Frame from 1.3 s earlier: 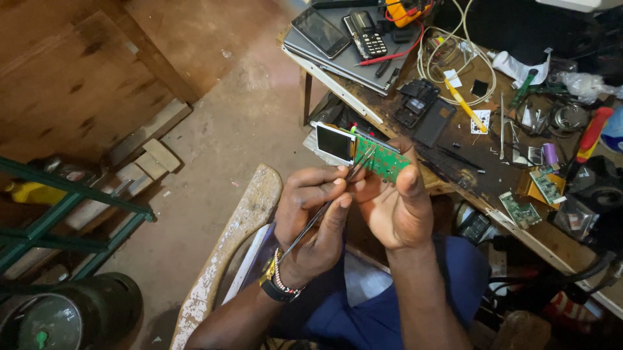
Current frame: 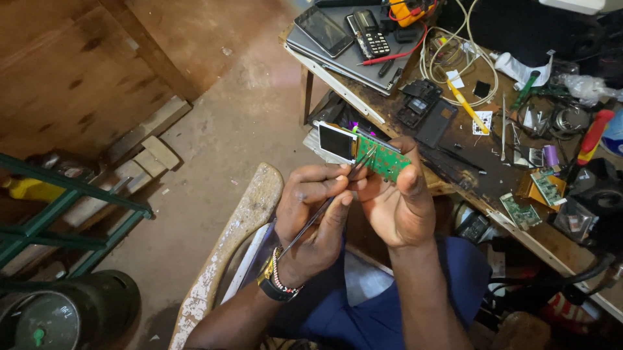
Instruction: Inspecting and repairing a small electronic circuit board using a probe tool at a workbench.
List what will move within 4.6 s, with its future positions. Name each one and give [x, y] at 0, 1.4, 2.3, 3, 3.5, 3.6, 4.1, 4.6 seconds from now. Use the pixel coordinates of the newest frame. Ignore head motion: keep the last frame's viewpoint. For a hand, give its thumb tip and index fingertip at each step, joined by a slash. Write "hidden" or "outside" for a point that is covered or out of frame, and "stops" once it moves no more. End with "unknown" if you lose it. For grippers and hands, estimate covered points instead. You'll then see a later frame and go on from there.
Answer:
green circuit board with small screen: [365, 153] [363, 152] [362, 148] [424, 124] [399, 120] [396, 120] [425, 153] [512, 209]
long black tweezers: [326, 205] [324, 204] [308, 199] [321, 159] [330, 168] [328, 166] [314, 144] [315, 145]
left hand: [349, 193]/[345, 180] [346, 190]/[342, 178] [328, 189]/[321, 174] [341, 154]/[343, 165] [344, 170]/[349, 183] [340, 169]/[345, 181] [326, 151]/[324, 157] [328, 152]/[323, 160]
right hand: [409, 170]/[392, 144] [407, 170]/[390, 143] [405, 162]/[385, 138] [474, 140]/[446, 131] [442, 129]/[417, 117] [442, 127]/[414, 121] [459, 167]/[439, 157] [542, 224]/[533, 212]

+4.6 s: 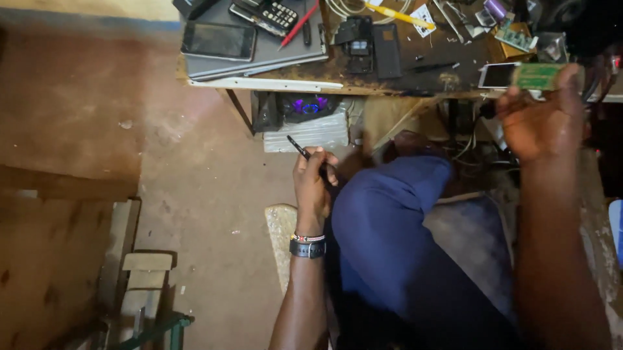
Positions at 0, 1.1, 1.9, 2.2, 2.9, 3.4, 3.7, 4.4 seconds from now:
green circuit board with small screen: [526, 76] [320, 160] [331, 151] [335, 152] [349, 147] [419, 73] [434, 26] [431, 48]
long black tweezers: [304, 153] [293, 160] [302, 155] [304, 155] [335, 166] [328, 157] [324, 152] [333, 153]
black phone battery with green edge: hidden [321, 141] [444, 48] [449, 47] [448, 42] stops
left hand: [320, 150]/[321, 160] [304, 149]/[310, 153] [319, 150]/[318, 156] [322, 149]/[323, 152] [356, 162]/[348, 155] [340, 151]/[339, 150] [333, 151]/[336, 156] [340, 151]/[357, 140]
right hand: [573, 71]/[541, 64] [316, 172]/[319, 142] [457, 44]/[464, 34] [462, 46]/[464, 40] [356, 155]/[347, 152] [410, 84]/[410, 89] [445, 36]/[441, 28] [348, 186]/[334, 172]

